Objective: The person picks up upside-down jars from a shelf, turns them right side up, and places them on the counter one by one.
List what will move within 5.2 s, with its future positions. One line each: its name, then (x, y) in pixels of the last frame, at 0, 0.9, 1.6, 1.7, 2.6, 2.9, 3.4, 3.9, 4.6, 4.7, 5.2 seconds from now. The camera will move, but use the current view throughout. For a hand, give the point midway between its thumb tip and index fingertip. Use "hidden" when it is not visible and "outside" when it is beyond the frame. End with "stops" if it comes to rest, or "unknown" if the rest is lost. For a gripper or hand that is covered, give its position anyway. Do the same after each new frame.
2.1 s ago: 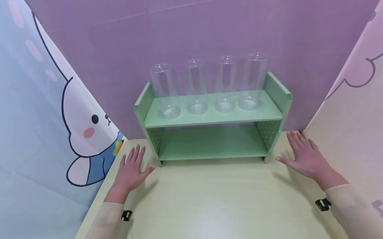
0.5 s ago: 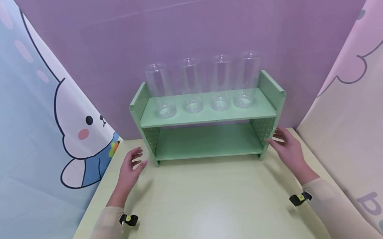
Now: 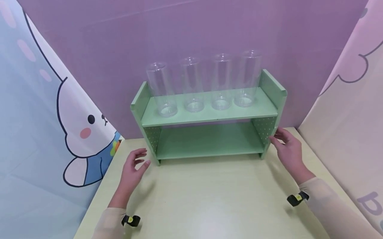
clear plastic jar with lid: (162, 90) (162, 90) (162, 90) (162, 90) (163, 93) (170, 99) (191, 122) (204, 145) (207, 155) (208, 155) (214, 163)
left hand: (146, 155) (158, 123) (159, 95) (158, 94) (162, 96) (169, 104) (189, 127) (201, 150) (206, 161) (206, 161) (211, 166)
right hand: (270, 133) (270, 132) (271, 132) (271, 132) (271, 133) (270, 133) (270, 132) (271, 132) (275, 132) (279, 133) (233, 145)

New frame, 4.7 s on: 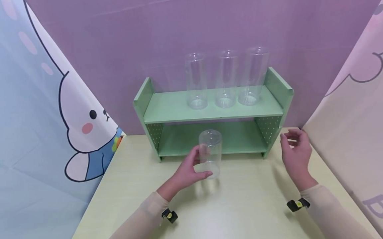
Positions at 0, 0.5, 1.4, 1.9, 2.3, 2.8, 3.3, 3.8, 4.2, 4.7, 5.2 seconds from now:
clear plastic jar with lid: (210, 154) (216, 161) (222, 163) (227, 159) (222, 154) (215, 161) (214, 163) (213, 165) (198, 164) (177, 159) (169, 158)
left hand: (208, 160) (213, 165) (216, 168) (212, 168) (200, 156) (199, 147) (209, 149) (212, 151) (201, 150) (177, 147) (169, 146)
right hand: (283, 133) (237, 145) (225, 154) (236, 146) (241, 151) (227, 167) (217, 173) (214, 174) (217, 172) stops

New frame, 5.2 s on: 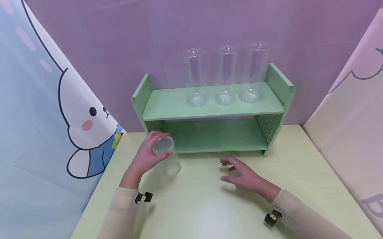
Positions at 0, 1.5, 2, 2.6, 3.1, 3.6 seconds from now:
left hand: (169, 144) (167, 144) (173, 134) (183, 97) (190, 83) (193, 83)
right hand: (219, 169) (220, 170) (226, 166) (229, 164) stops

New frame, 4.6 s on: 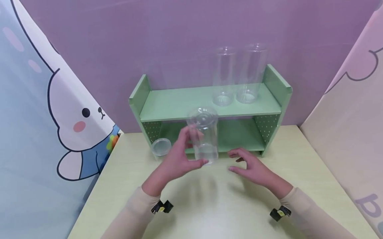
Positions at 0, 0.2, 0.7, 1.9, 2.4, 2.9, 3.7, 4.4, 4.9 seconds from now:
clear plastic jar with lid: (204, 135) (211, 148) (216, 162) (225, 163) (220, 159) (215, 161) (216, 166) (217, 167) (206, 163)
left hand: (202, 146) (208, 157) (213, 168) (212, 171) (199, 159) (204, 152) (213, 153) (196, 148) (166, 143)
right hand: (228, 162) (228, 161) (232, 155) (232, 149) (238, 157) (225, 170) (215, 167) (216, 169) (203, 164)

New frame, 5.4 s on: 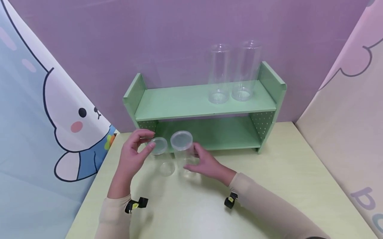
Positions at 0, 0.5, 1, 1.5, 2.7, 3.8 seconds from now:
left hand: (152, 139) (151, 140) (151, 141) (154, 140) (198, 130) (216, 78)
right hand: (184, 157) (181, 159) (182, 163) (185, 162) (227, 153) (228, 157)

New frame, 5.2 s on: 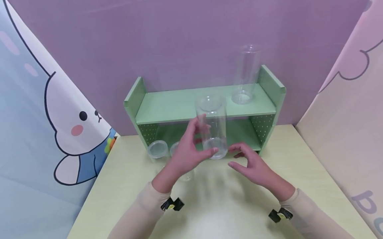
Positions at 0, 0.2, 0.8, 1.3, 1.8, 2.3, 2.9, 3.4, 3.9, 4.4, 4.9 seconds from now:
clear plastic jar with lid: (212, 127) (215, 137) (216, 156) (220, 162) (223, 165) (224, 163) (228, 157) (226, 156) (221, 158) stops
left hand: (211, 132) (213, 143) (214, 160) (219, 166) (220, 168) (218, 169) (213, 167) (205, 159) (201, 153) (206, 151) (215, 149)
right hand: (228, 157) (228, 157) (232, 156) (227, 148) (223, 152) (226, 150) (243, 141) (244, 153) (237, 160) (231, 165) (226, 167)

